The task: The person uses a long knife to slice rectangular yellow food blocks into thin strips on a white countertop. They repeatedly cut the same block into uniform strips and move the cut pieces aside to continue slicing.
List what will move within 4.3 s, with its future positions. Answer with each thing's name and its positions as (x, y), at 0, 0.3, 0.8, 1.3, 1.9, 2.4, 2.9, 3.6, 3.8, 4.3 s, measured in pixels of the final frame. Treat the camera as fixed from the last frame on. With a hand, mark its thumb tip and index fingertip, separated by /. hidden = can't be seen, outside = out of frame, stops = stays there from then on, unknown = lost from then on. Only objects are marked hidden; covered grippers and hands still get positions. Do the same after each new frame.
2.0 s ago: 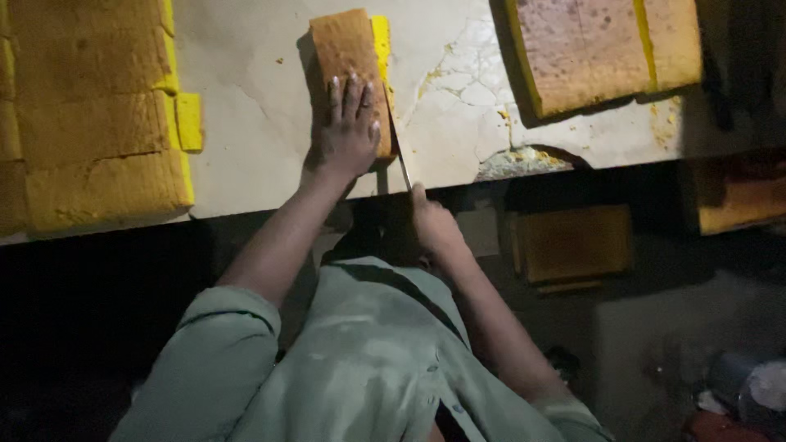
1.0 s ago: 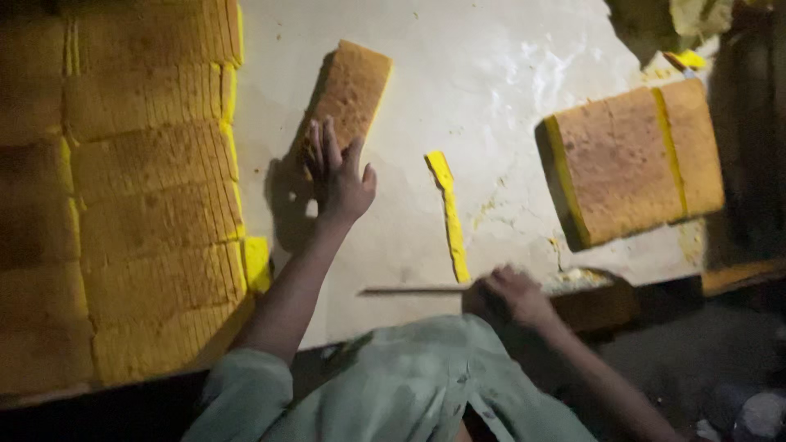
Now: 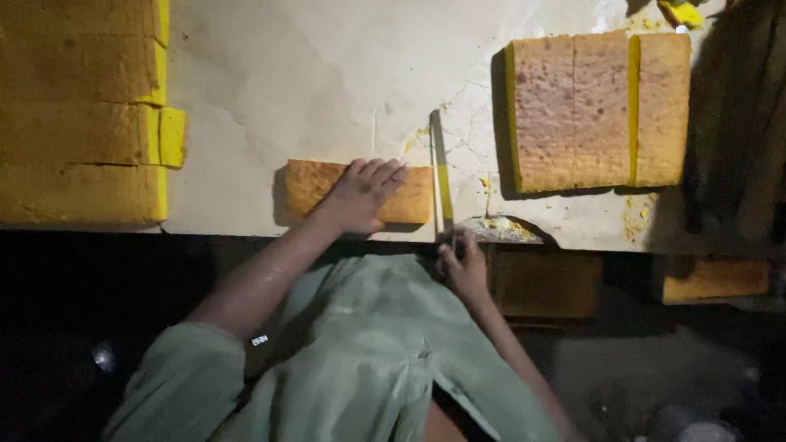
long knife: (443, 184) (428, 216) (425, 198) (417, 156) (415, 156) (418, 165) (414, 181) (402, 151) (407, 220) (403, 172)
left hand: (380, 227)/(404, 174) (406, 205)/(407, 161) (414, 191)/(409, 163) (411, 190)/(406, 156) (408, 190)/(402, 157) (404, 189)/(399, 156) (400, 189)/(394, 154) (393, 188)/(388, 153) (392, 191)/(387, 156) (387, 189)/(381, 152)
right hand: (444, 253)/(453, 236) (427, 289)/(441, 261) (424, 269)/(444, 240) (411, 235)/(433, 214) (417, 227)/(431, 207) (412, 239)/(426, 213) (419, 251)/(426, 226) (390, 238)/(411, 211) (410, 286)/(416, 245) (406, 255)/(417, 223)

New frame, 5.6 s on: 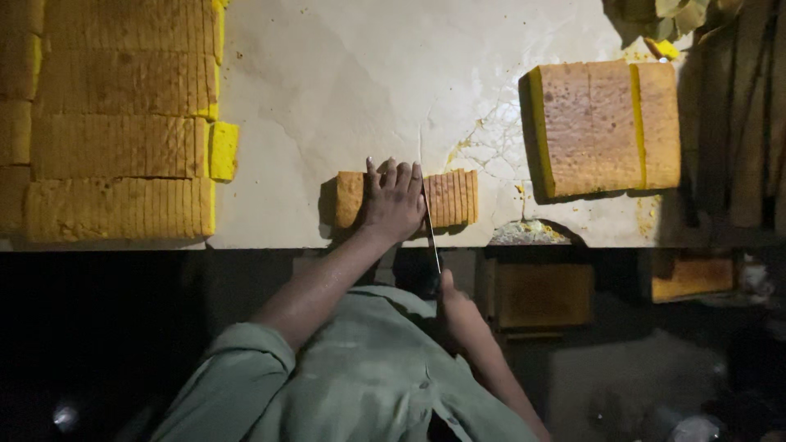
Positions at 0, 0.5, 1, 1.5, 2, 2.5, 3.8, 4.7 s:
long knife: (431, 233) (427, 212) (420, 172) (420, 173) (417, 194) (415, 225) (411, 223) (405, 176)
brown-topped yellow cake block: (407, 199) (413, 202) (415, 204) (418, 205) (418, 208) (421, 210) (425, 206) (428, 211)
left hand: (421, 199)/(414, 165) (418, 200)/(413, 165) (414, 200)/(409, 169) (410, 199)/(407, 170) (410, 202)/(405, 167) (408, 207)/(401, 174) (402, 201)/(396, 167) (392, 202)/(395, 169)
right hand: (436, 292)/(440, 263) (436, 282)/(442, 250) (425, 244)/(436, 212) (418, 233)/(428, 212) (415, 271)/(430, 236) (422, 291)/(428, 273) (421, 298)/(427, 263) (412, 236)/(416, 225)

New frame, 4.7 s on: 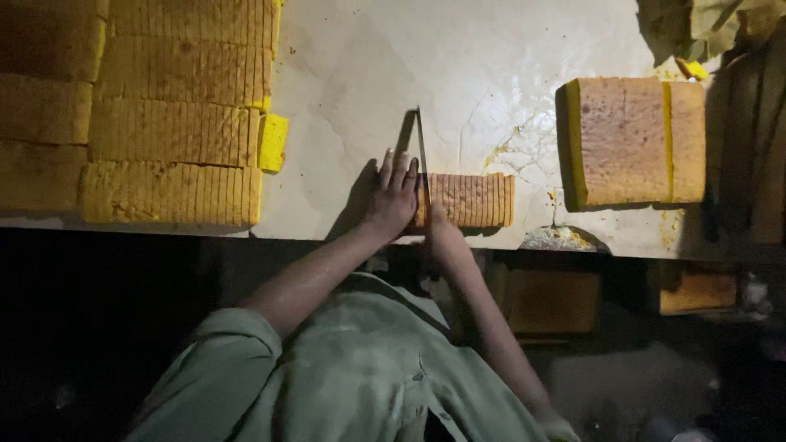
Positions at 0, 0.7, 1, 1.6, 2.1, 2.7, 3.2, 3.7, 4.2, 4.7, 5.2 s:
long knife: (424, 166) (413, 155) (416, 228) (415, 233) (409, 192) (407, 171) (403, 161) (400, 218) (398, 166) (403, 234) (420, 149)
brown-topped yellow cake block: (446, 200) (446, 199) (444, 196) (444, 196) (447, 198) (451, 199) (453, 200) (449, 197) (453, 196) (453, 195) (466, 194)
left hand: (410, 189)/(416, 157) (403, 183)/(410, 157) (408, 192)/(405, 157) (404, 191)/(401, 155) (400, 191)/(396, 156) (397, 187)/(394, 153) (388, 191)/(393, 166) (396, 190)/(391, 150) (386, 194)/(381, 166) (390, 197)/(387, 160) (385, 205)/(381, 172)
right hand: (427, 225)/(431, 214) (410, 224)/(420, 215) (409, 301)/(427, 258) (407, 298)/(421, 265) (396, 276)/(420, 241) (404, 238)/(414, 219) (393, 238)/(409, 211) (391, 288)/(402, 258) (385, 243)/(402, 221) (401, 279)/(407, 284) (412, 237)/(426, 221)

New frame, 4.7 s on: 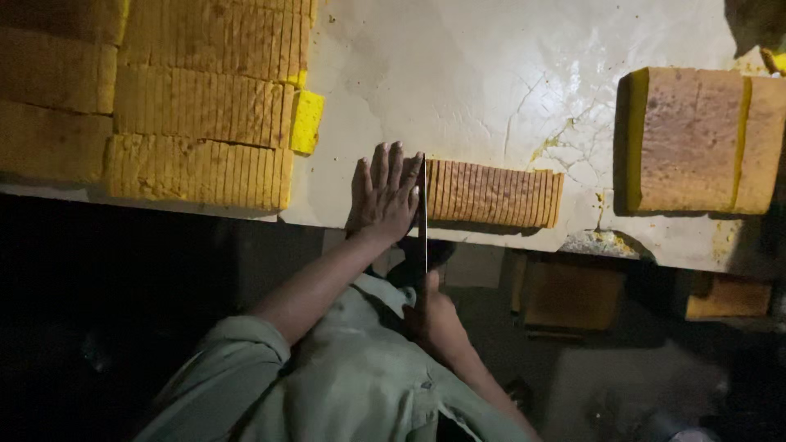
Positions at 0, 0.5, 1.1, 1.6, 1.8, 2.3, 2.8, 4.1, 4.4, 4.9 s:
long knife: (425, 227) (457, 142) (554, 167) (546, 62) outside (480, 26) (518, 127) (551, 151) (532, 149) (624, 122)
brown-topped yellow cake block: (489, 194) (503, 195) (498, 211) (482, 120) outside outside stops
small yellow cake end piece: hidden (401, 188) (676, 19) stops
left hand: (416, 190)/(416, 150) (410, 198)/(408, 162) (501, 223)/(507, 163) (426, 152)/(420, 108) (431, 2)/outside (442, 65)/(435, 20) (438, 158)/(427, 124) (455, 189)/(442, 153) (450, 190)/(436, 158) (600, 257)/(612, 243)
right hand: (420, 276)/(425, 279) (440, 238)/(456, 221) (573, 238)/(578, 216) (546, 150)/(548, 131) (549, 19)/(554, 5) (496, 100)/(502, 89) (544, 186)/(557, 162) (561, 204)/(578, 183) (548, 202)/(562, 181) (614, 197)/(620, 184)

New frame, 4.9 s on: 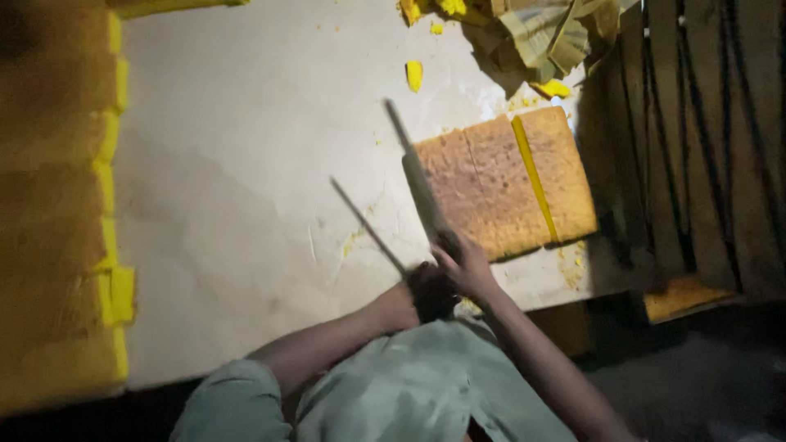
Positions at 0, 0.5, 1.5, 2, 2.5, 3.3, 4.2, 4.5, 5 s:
long knife: (418, 182) (504, 220) (415, 257) (389, 242) (405, 276) (419, 269) (308, 167) (323, 202) (326, 196)
brown-topped yellow cake block: (447, 200) (443, 218) (328, 276) (321, 287) (322, 285) (300, 259) (308, 238) (303, 235) (300, 223)
left hand: (442, 314)/(454, 294) (435, 155)/(442, 134) (382, 299)/(382, 239) (390, 273)/(379, 237) (392, 271)/(381, 234) (330, 208)/(324, 185) (322, 197)/(309, 164) (319, 194)/(302, 158) (331, 241)/(318, 205)
right hand: (436, 251)/(444, 235) (477, 283)/(485, 282) (423, 325)/(431, 300) (410, 309)/(415, 285) (422, 352)/(428, 319) (424, 336)/(435, 314) (321, 237)/(334, 222) (342, 264)/(345, 240) (341, 267)/(350, 248)

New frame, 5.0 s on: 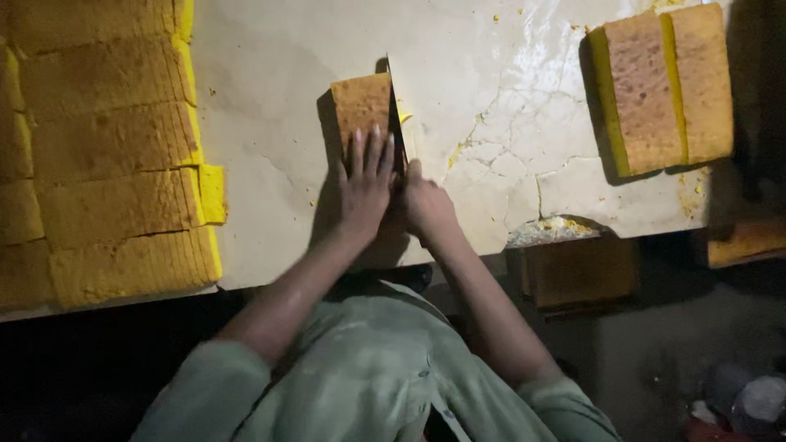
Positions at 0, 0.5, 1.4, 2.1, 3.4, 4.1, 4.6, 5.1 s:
long knife: (398, 120) (398, 127) (405, 172) (410, 214) (467, 178) (455, 177) (452, 172) (449, 189)
brown-topped yellow cake block: (370, 147) (370, 143) (369, 140) (334, 57) (395, 214) stops
left hand: (396, 171)/(391, 129) (394, 178)/(392, 141) (395, 175)/(389, 136) (343, 132)/(348, 103) (409, 246)/(426, 184) (451, 212)/(444, 181) (448, 209)/(441, 174) (447, 209)/(436, 174)
right hand: (407, 199)/(417, 180) (410, 211)/(417, 192) (420, 245)/(422, 223) (453, 269)/(460, 249) (482, 248)/(483, 240) (468, 252)/(475, 220) (460, 252)/(472, 229) (460, 264)/(471, 231)

